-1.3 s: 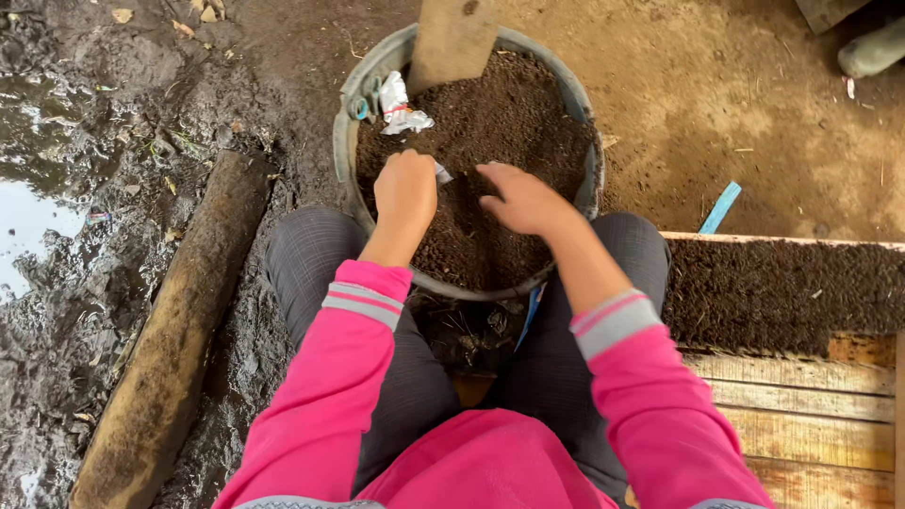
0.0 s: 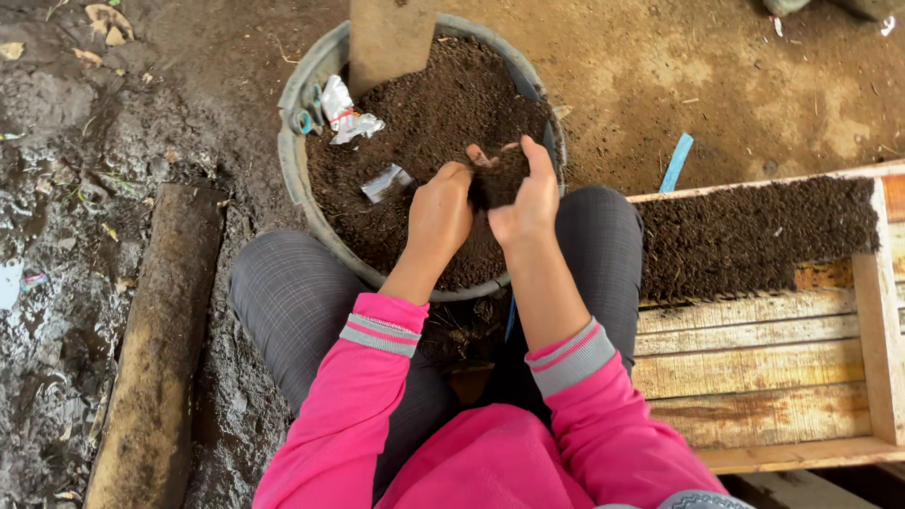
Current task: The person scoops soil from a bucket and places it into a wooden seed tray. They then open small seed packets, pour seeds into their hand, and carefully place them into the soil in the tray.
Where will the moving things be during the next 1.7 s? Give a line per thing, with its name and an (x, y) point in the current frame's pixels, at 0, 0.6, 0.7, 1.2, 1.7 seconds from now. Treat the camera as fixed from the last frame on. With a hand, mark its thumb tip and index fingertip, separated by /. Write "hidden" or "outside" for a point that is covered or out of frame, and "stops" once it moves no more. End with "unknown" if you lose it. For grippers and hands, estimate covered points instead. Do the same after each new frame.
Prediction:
small plastic seedling bag filled with soil: (485, 188) (471, 199) (532, 184) (811, 272) hidden
left hand: (458, 192)/(466, 181) (434, 183)/(435, 166) (450, 170)/(453, 152) (674, 333)/(688, 333) (674, 291)/(684, 285)
right hand: (517, 141)/(495, 144) (465, 216)/(464, 185) (518, 201)/(516, 176) (810, 276)/(819, 271) (789, 240)/(799, 240)

